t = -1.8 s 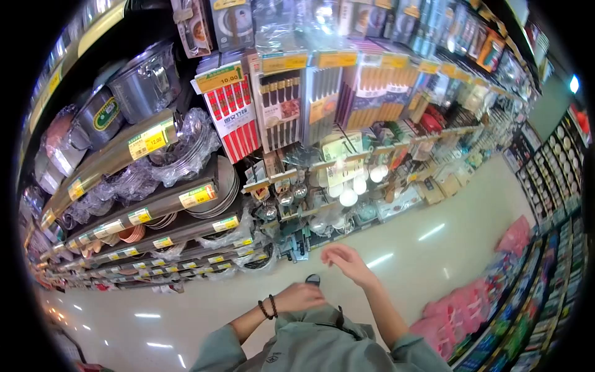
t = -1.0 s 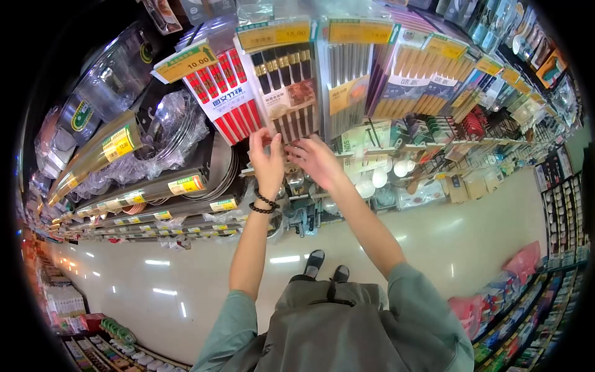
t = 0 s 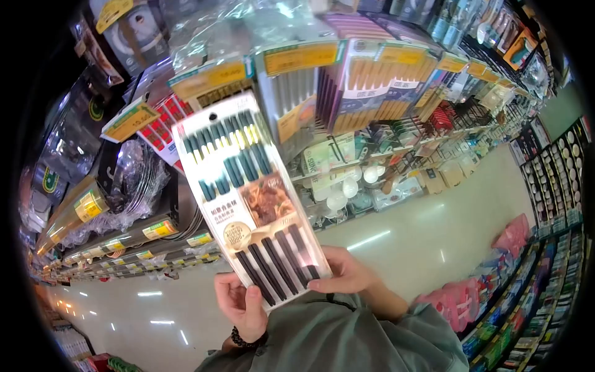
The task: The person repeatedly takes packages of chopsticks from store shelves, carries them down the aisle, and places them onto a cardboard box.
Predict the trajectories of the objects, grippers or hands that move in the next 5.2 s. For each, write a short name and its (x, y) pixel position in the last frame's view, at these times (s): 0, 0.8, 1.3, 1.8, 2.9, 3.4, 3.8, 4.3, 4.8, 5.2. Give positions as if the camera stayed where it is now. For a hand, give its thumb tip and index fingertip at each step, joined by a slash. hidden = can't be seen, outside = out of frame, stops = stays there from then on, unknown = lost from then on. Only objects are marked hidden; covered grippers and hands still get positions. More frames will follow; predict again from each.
pack of black and gold chopsticks: (251, 205) (468, 242) (512, 237) (532, 182) (539, 176) (545, 164) (546, 164) (544, 155) (545, 144) (544, 140)
left hand: (253, 289)/(243, 277) (454, 255)/(452, 239) (499, 252)/(508, 232) (523, 191)/(522, 192) (532, 170)/(531, 177) (540, 161)/(541, 166) (543, 161)/(543, 166) (538, 151)/(539, 154) (541, 140)/(543, 143) (540, 136)/(541, 139)
right hand: (311, 287)/(292, 256) (456, 262)/(453, 245) (496, 245)/(494, 239) (522, 195)/(529, 192) (540, 177)/(538, 177) (546, 169)/(544, 169) (547, 170)/(545, 170) (547, 158)/(545, 158) (547, 147)/(546, 147) (545, 141)/(544, 141)

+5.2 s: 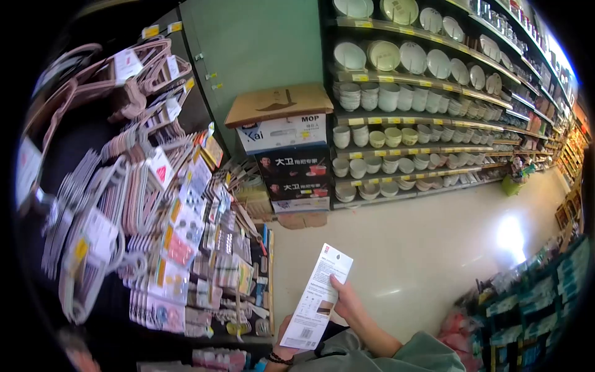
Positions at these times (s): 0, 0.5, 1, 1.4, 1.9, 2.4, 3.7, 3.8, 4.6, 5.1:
pack of black and gold chopsticks: (318, 298) (266, 144) (250, 95) (243, 94) (244, 99) hidden hidden hidden hidden hidden
left hand: (290, 314)/(305, 310) (271, 164)/(262, 158) (255, 104)/(248, 102) (252, 100)/(247, 98) (310, 223)/(309, 230) (412, 240)/(409, 244) unknown
right hand: (331, 276)/(324, 272) (274, 155)/(274, 152) (258, 103)/(259, 104) (259, 102)/(258, 103) (248, 164)/(243, 167) (351, 236)/(354, 239) outside unknown

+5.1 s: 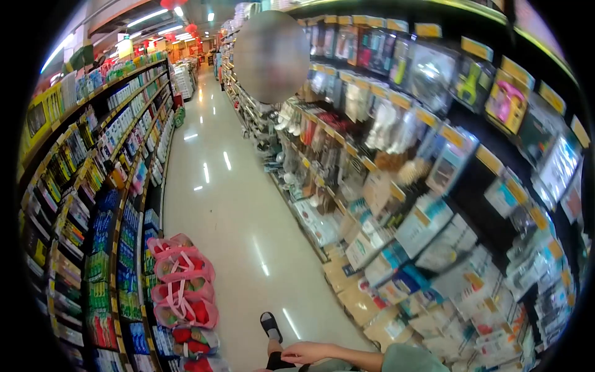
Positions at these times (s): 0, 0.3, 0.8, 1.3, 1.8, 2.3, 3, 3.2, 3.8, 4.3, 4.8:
pack of black and gold chopsticks: hidden hidden hidden (279, 70) (279, 70) (279, 70) (274, 68) (269, 67) (244, 77) (206, 99) (197, 120)
left hand: (267, 362)/(267, 362) (234, 270)/(234, 270) (238, 176)/(240, 172) (242, 127)/(242, 124) (244, 96)/(245, 94) (269, 79)/(269, 73) (270, 73)/(272, 71) (264, 74)/(267, 72) (238, 87)/(246, 87) (203, 107)/(213, 105) (199, 125)/(203, 136)
right hand: (279, 350)/(280, 350) (241, 272)/(244, 275) (246, 177)/(244, 179) (241, 129)/(239, 130) (256, 94)/(255, 94) (276, 83)/(280, 85) (267, 84)/(271, 84) (261, 82)/(264, 82) (234, 88)/(237, 90) (204, 109)/(208, 112) (200, 126)/(198, 126)

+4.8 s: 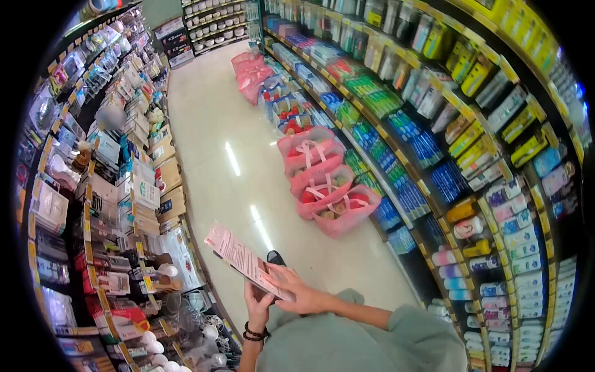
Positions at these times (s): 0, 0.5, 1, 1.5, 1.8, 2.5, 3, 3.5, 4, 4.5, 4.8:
pack of black and gold chopsticks: (249, 263) (169, 160) (167, 89) (165, 61) (162, 49) (164, 39) (160, 32) (160, 26) (164, 20) stops
left hand: (270, 292)/(256, 267) (178, 194)/(192, 182) (163, 120)/(173, 114) (162, 86)/(170, 82) (162, 68)/(169, 64) (160, 54)/(166, 55) (157, 46)/(162, 45) (159, 38)/(163, 35) (163, 29)/(165, 30) (167, 23)/(163, 24) (166, 22)/(163, 22)
right hand: (278, 302)/(264, 274) (198, 198)/(186, 181) (171, 110)/(170, 97) (167, 78)/(168, 69) (165, 64)/(166, 58) (164, 49)/(165, 47) (161, 42)/(160, 40) (164, 35)/(161, 32) (166, 29)/(166, 27) (167, 25)/(168, 24) (168, 23)/(169, 23)

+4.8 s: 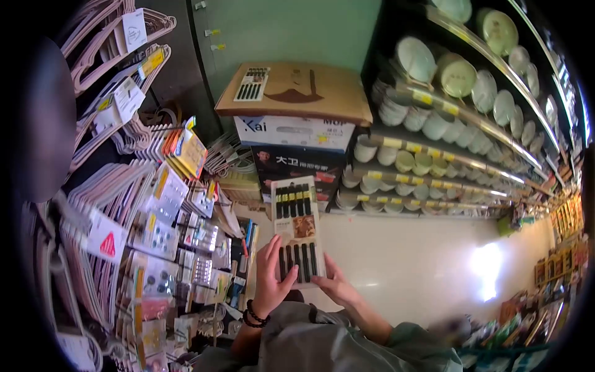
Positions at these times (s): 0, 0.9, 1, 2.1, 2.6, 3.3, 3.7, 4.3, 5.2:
pack of black and gold chopsticks: (297, 231) (289, 44) (287, 41) (256, 100) hidden hidden hidden hidden hidden
left hand: (298, 268)/(280, 240) (277, 93)/(282, 85) (277, 94)/(282, 87) (269, 234)/(260, 231) (297, 321)/(289, 325) outside outside unknown
right hand: (312, 280)/(312, 249) (292, 83)/(294, 77) (295, 83)/(296, 76) (336, 154)/(339, 166) (361, 352)/(380, 366) outside outside unknown

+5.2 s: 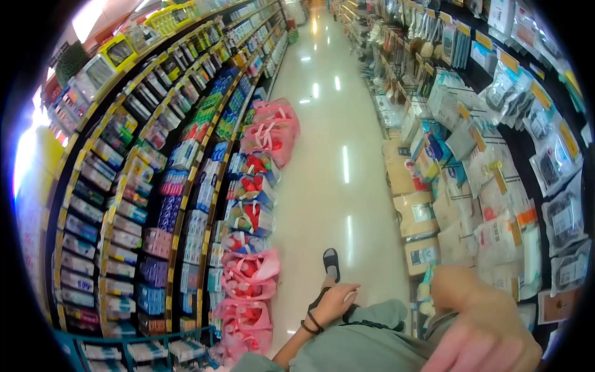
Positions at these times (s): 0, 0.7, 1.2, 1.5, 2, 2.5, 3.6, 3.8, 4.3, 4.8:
left hand: (355, 293)/(358, 285) (300, 156)/(303, 154) (289, 109)/(291, 107) (294, 88)/(296, 87) (317, 60)/(318, 60) (326, 36)/(327, 35) (339, 19)/(341, 18) (345, 14)/(347, 13) (365, 5)/(366, 2) (374, 7)/(373, 2)
right hand: outside (276, 29)/(289, 34) (278, 9)/(273, 9) (286, 8)/(283, 6) (307, 24)/(306, 22) (328, 40)/(329, 42) (347, 18)/(347, 18) (355, 11)/(355, 11) (368, 9)/(372, 12) (373, 10)/(378, 12)

